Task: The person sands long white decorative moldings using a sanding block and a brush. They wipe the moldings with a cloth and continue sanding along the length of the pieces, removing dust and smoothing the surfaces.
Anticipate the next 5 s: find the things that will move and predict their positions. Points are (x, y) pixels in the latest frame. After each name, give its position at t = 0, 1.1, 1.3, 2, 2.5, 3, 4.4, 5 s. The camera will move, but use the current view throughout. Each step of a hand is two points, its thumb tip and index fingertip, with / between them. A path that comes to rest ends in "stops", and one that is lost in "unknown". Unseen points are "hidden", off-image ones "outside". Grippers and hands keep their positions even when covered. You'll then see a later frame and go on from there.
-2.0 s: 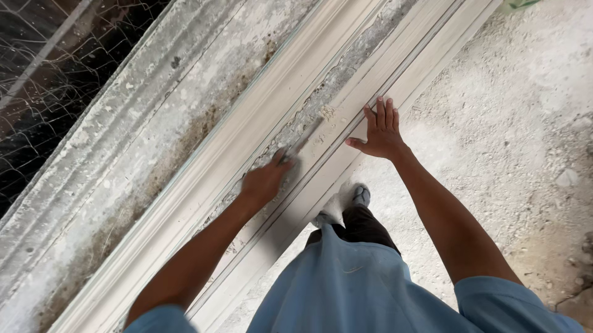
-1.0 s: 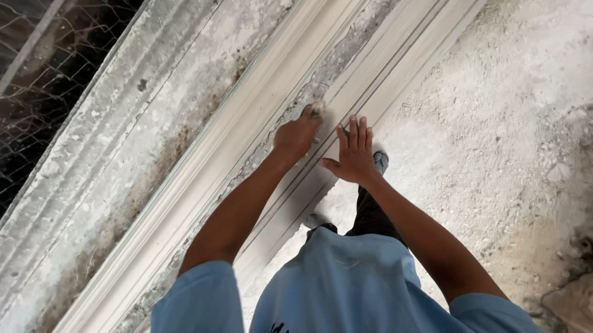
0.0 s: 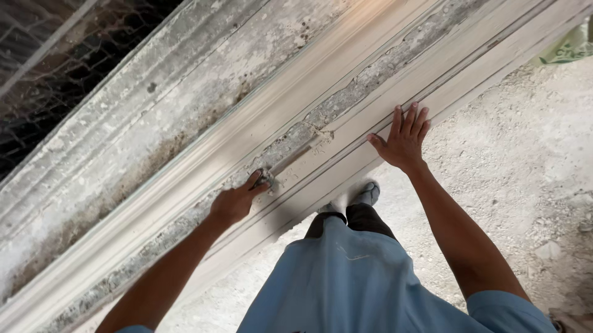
putty knife with purple and yellow handle: (258, 183) (319, 142) (291, 161) (306, 147) (348, 111) (417, 67) (454, 34) (476, 30)
left hand: (249, 196)/(271, 185) (309, 156)/(329, 146) (282, 174)/(306, 161) (299, 157)/(323, 145) (342, 126)/(364, 114) (407, 83)/(427, 72) (437, 55)/(461, 41) (461, 48)/(485, 36)
right hand: (369, 139)/(399, 109) (369, 136)/(401, 106) (369, 136)/(401, 106) (425, 117)/(442, 86) (455, 71)/(484, 36) (456, 72)/(485, 36) (474, 72)/(493, 33) (552, 6)/outside

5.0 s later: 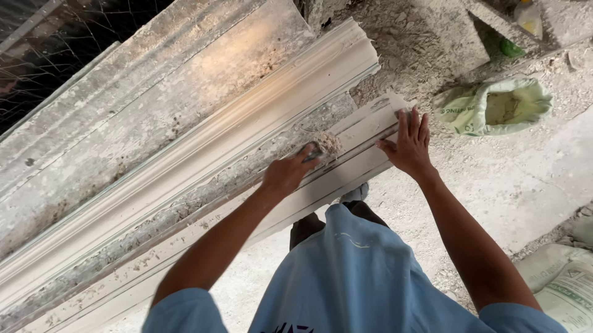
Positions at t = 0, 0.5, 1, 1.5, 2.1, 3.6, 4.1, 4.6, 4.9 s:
putty knife with purple and yellow handle: (309, 155) (340, 128) (329, 132) (291, 156) (315, 139) (375, 111) (372, 126) (417, 161) (430, 166)
left hand: (296, 170)/(317, 162) (324, 142)/(349, 135) (319, 148)/(342, 136) (284, 169)/(309, 157) (306, 152)/(330, 143) (377, 117)/(390, 108) (369, 141)/(382, 116) (424, 182)/(427, 155) (444, 181)/(439, 153)
right hand: (375, 143)/(402, 109) (376, 143)/(402, 111) (377, 142)/(403, 111) (376, 143)/(404, 112) (377, 144)/(405, 111) (378, 142)/(417, 110) (430, 134)/(444, 122) (440, 131)/(417, 143) (437, 126)/(417, 144)

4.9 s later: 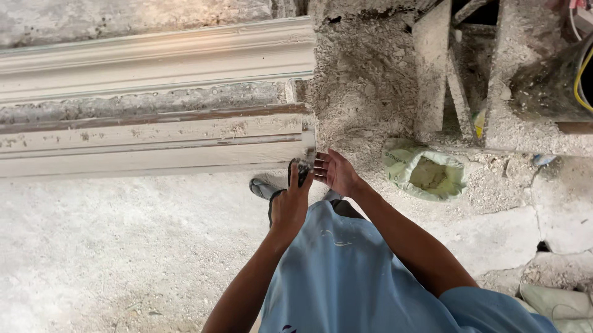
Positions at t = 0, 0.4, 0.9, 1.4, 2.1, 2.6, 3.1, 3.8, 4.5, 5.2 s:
putty knife with purple and yellow handle: (297, 178) (302, 164) (304, 165) (303, 139) (315, 141) (311, 141) (308, 153) (306, 149) (292, 184) (298, 178)
left hand: (301, 196)/(309, 170) (307, 187)/(315, 164) (308, 175)/(314, 150) (305, 157)/(314, 138) (317, 163)/(326, 141) (314, 158)/(324, 136) (312, 169)/(321, 149) (315, 174)/(317, 148) (285, 200)/(304, 183) (298, 189)/(314, 171)

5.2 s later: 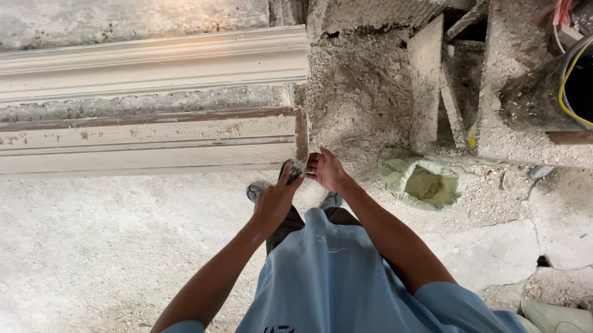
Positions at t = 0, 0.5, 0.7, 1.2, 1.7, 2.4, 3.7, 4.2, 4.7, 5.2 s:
putty knife with purple and yellow handle: (289, 178) (302, 195) (292, 187) (308, 175) (335, 173) (326, 161) (325, 105) (328, 99) (240, 132) (68, 240)
left hand: (289, 189)/(306, 172) (305, 202)/(300, 189) (295, 197)/(292, 190) (314, 182)/(311, 176) (300, 162)/(300, 152) (260, 140)/(245, 124) (257, 139)/(244, 124) (258, 141)/(244, 125) (196, 207)/(190, 204) (75, 265)/(92, 254)
right hand: (322, 147)/(304, 158) (342, 160)/(331, 163) (366, 165)/(355, 167) (364, 168)/(357, 169) (337, 190)/(338, 172) (328, 173)/(329, 165) (324, 113)/(325, 111) (328, 108)/(333, 100) (243, 140)/(253, 143) (74, 240)/(85, 239)

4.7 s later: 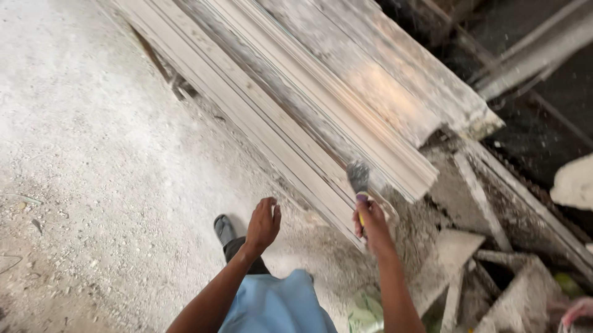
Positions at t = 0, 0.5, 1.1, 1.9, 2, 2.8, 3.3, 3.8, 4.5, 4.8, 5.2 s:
putty knife with purple and yellow handle: (361, 194) (172, 134) (33, 87) outside outside outside outside outside outside outside outside
left hand: (279, 206)/(274, 199) (154, 153)/(166, 157) (32, 87)/(49, 91) outside outside outside outside outside outside outside outside
right hand: (360, 202)/(359, 208) (180, 140)/(181, 145) (81, 91)/(79, 87) outside outside outside outside outside outside outside outside

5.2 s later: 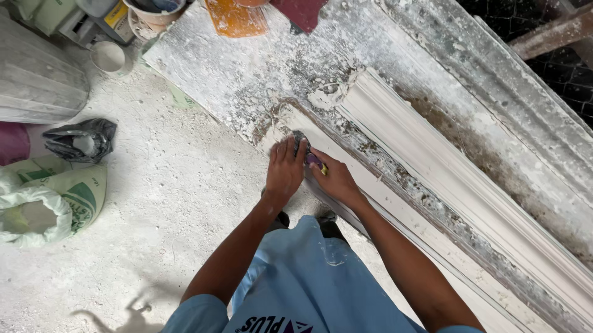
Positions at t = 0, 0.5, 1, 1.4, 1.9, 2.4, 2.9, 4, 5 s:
putty knife with purple and yellow handle: (308, 154) (297, 141) (304, 149) (300, 143) (301, 147) (296, 142) (316, 162) (275, 164) (325, 167)
left hand: (297, 154)/(298, 134) (295, 151)/(291, 132) (293, 149)/(289, 131) (295, 152)/(290, 132) (292, 150)/(288, 130) (290, 150)/(286, 129) (301, 166)/(294, 147) (284, 169)/(270, 136) (309, 164)/(329, 182)
right hand: (308, 162)/(308, 144) (304, 159)/(305, 140) (304, 158)/(306, 140) (304, 159)/(306, 141) (301, 157)/(304, 139) (299, 157)/(302, 140) (320, 178)/(322, 169) (409, 207)/(409, 206) outside

